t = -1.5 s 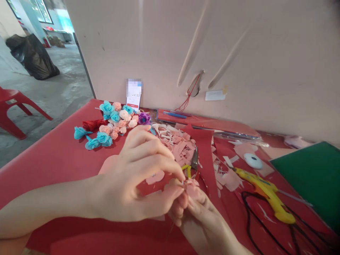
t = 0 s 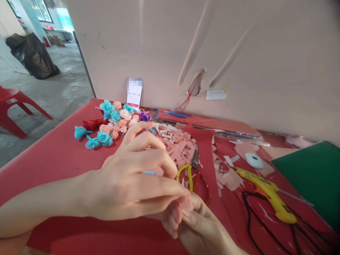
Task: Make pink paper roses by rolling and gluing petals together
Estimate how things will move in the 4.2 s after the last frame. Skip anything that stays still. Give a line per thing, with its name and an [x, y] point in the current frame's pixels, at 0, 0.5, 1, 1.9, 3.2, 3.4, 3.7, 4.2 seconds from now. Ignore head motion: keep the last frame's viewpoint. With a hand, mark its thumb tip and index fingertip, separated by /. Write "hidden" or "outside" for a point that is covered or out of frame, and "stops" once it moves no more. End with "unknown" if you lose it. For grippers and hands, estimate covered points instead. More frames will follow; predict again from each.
small pink paper rose: [184, 203] [180, 205] [177, 205] [174, 202] [185, 194] [185, 195] [186, 197] [185, 204]
left hand: [175, 184]/[184, 193] [152, 181]/[156, 196] [151, 192]/[162, 206] [166, 190]/[155, 200] [172, 182]/[173, 187] [173, 183]/[175, 186] [174, 183]/[176, 188] [176, 186]/[178, 191]
right hand: [181, 204]/[178, 225] [177, 208]/[174, 235] [174, 208]/[172, 237] [169, 201]/[167, 215] [179, 198]/[179, 202] [178, 197]/[180, 202] [179, 203]/[183, 203] [176, 202]/[172, 212]

